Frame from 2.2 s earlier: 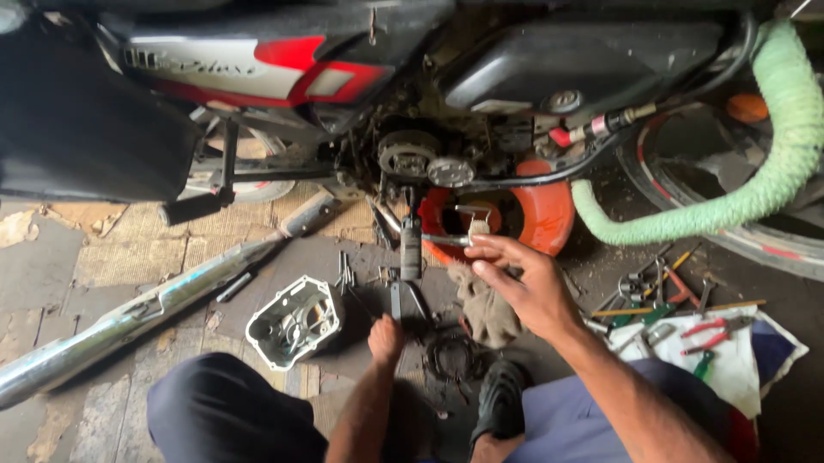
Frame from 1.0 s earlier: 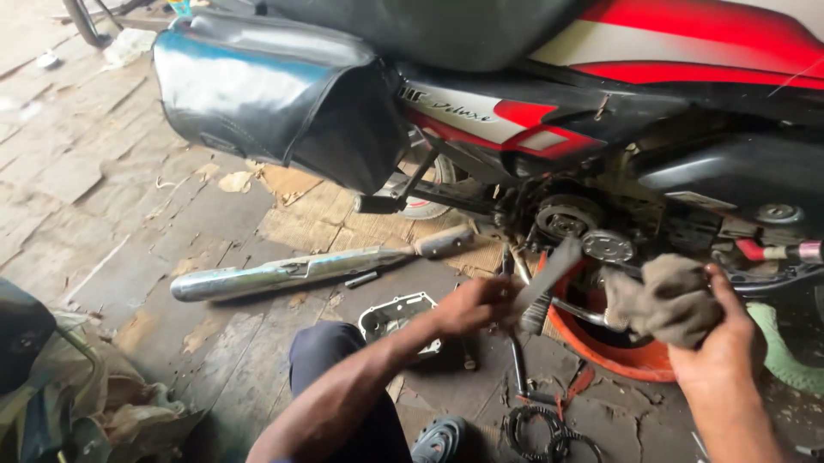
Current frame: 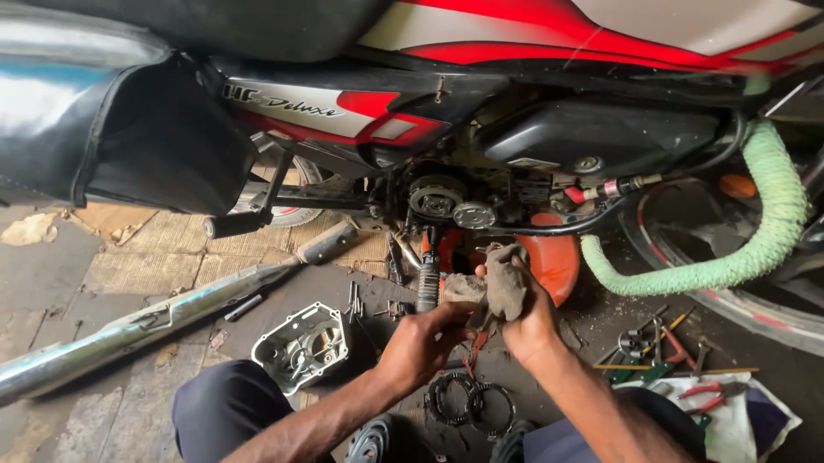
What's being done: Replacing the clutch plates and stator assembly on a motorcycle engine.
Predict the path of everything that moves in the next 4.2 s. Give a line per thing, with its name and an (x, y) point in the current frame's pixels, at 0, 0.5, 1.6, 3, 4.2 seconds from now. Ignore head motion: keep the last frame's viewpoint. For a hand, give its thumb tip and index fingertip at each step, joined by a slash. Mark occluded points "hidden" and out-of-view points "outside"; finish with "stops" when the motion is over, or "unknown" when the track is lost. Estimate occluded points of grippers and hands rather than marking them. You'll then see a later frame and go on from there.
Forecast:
dirty grey-brown rag: (497, 288) (467, 320) (461, 343) (456, 310) (439, 269)
flat steel scraper blade: (467, 256) (478, 258) (431, 318) hidden (438, 241)
left hand: (469, 332)/(469, 303) (461, 335)/(457, 288) (458, 323)/(458, 309) (438, 301)/(434, 290) (442, 255)/(425, 238)
right hand: (519, 261)/(497, 257) (467, 304)/(463, 301) (472, 331)/(468, 298) (485, 287)/(458, 294) (513, 270)/(509, 251)

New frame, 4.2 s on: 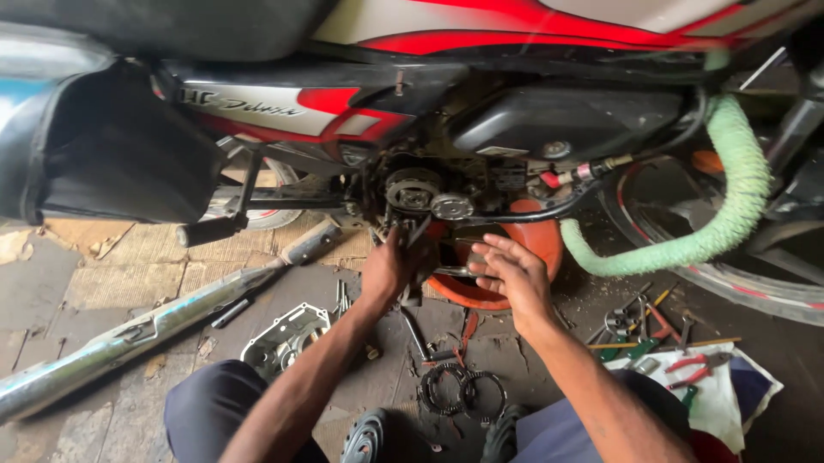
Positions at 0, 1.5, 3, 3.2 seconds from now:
dirty grey-brown rag: (420, 261) hidden (455, 268) (457, 266)
flat steel scraper blade: (417, 233) (423, 205) (440, 275) (429, 260)
left hand: (422, 247)/(404, 230) (436, 230)/(419, 225) (444, 292)/(438, 281) (429, 279)/(424, 251)
right hand: (491, 258)/(487, 239) (500, 242)/(492, 229) (466, 269)/(460, 268) (479, 257)/(468, 251)

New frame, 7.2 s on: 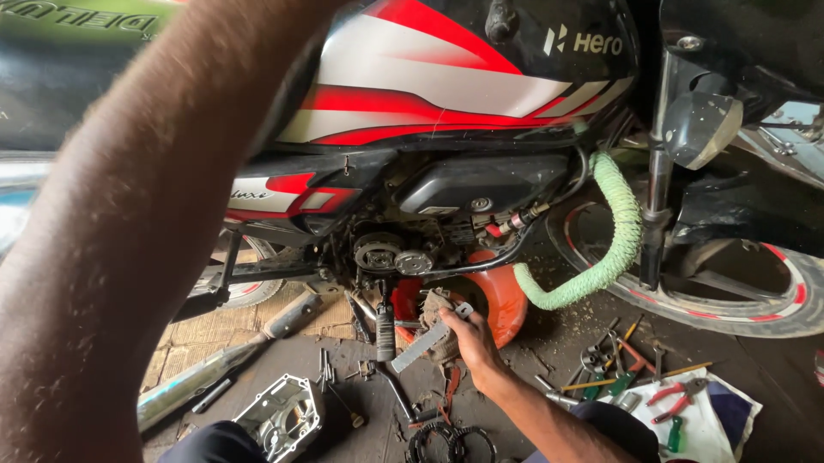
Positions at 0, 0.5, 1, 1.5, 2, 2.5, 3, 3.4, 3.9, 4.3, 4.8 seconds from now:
dirty grey-brown rag: (440, 322) (437, 310) (414, 355) (411, 347) (393, 351) (397, 356) (411, 330) (458, 270) (443, 251) (438, 253) (433, 285)
flat steel scraper blade: (430, 338) (429, 328) (418, 352) (357, 332) (363, 337) (369, 343) (375, 348) (351, 352) (371, 360) (376, 360) (384, 361)
right hand: (444, 312)/(440, 316) (449, 302)/(439, 309) (409, 343)/(408, 339) (413, 337)/(407, 329) (404, 355)/(398, 322) (418, 338)/(402, 335) (422, 333)/(418, 317) (464, 266)/(488, 257) (429, 272)/(441, 243) (424, 268)/(430, 247) (442, 281)/(443, 278)

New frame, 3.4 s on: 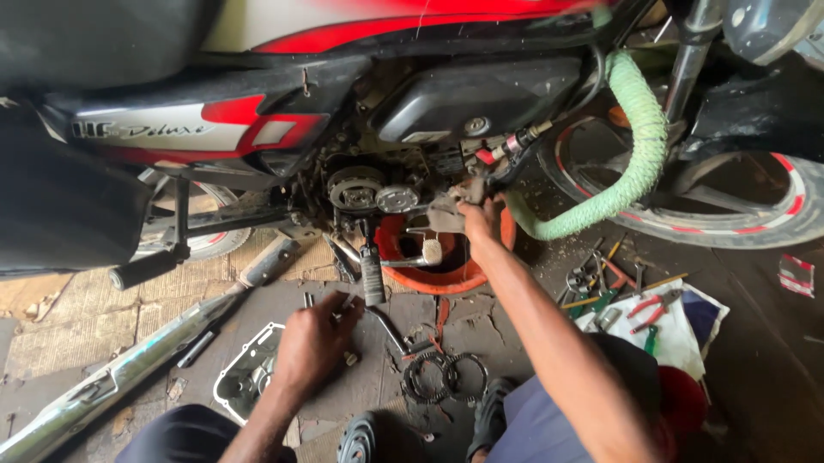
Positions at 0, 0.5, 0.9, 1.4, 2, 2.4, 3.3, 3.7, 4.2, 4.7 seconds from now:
dirty grey-brown rag: (453, 208) (437, 189) (431, 191) (426, 227) (440, 245) (431, 257) (443, 238) (455, 232) (415, 223) (405, 227)
flat steel scraper blade: (348, 302) (370, 309) (376, 309) (386, 308) (391, 307) hidden hidden hidden hidden hidden
left hand: (353, 311)/(348, 301) (363, 332)/(359, 324) (367, 332)/(361, 326) (389, 318)/(387, 310) (394, 299)/(397, 285) (412, 263)/(413, 257) (456, 146)/(460, 143) (460, 150)/(460, 152) (453, 172)/(458, 166) (464, 172)/(468, 166)
right hand: (460, 203)/(484, 193) (422, 212)/(434, 180) (416, 209)/(422, 185) (436, 221)/(436, 219) (469, 251)/(462, 243) (456, 255)/(450, 245) (465, 240)/(453, 235) (472, 237)/(462, 229) (431, 200)/(454, 175) (423, 207)/(436, 177)

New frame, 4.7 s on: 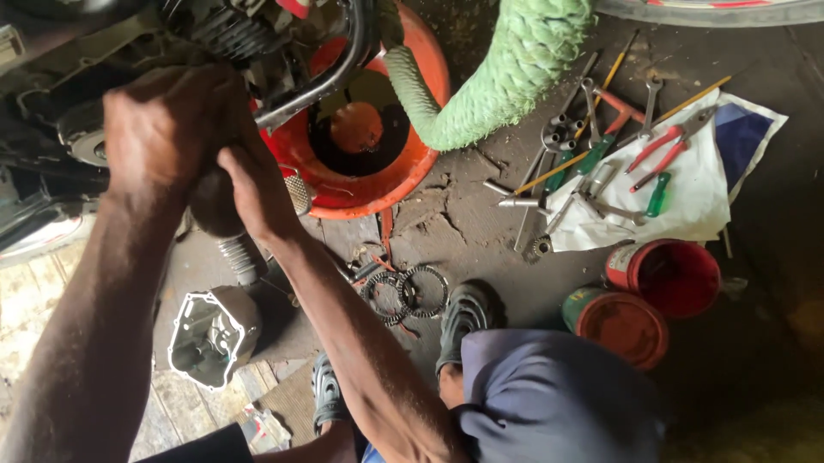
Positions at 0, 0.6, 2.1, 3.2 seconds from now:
dirty grey-brown rag: (215, 193) (220, 200) (231, 205) (225, 300)
left hand: (223, 87)/(223, 74) (231, 94)/(228, 80) (230, 108)/(224, 97) (66, 390)/(73, 364)
right hand: (225, 154)/(236, 91) (231, 153)/(233, 97) (244, 148)/(240, 119) (204, 284)/(189, 261)

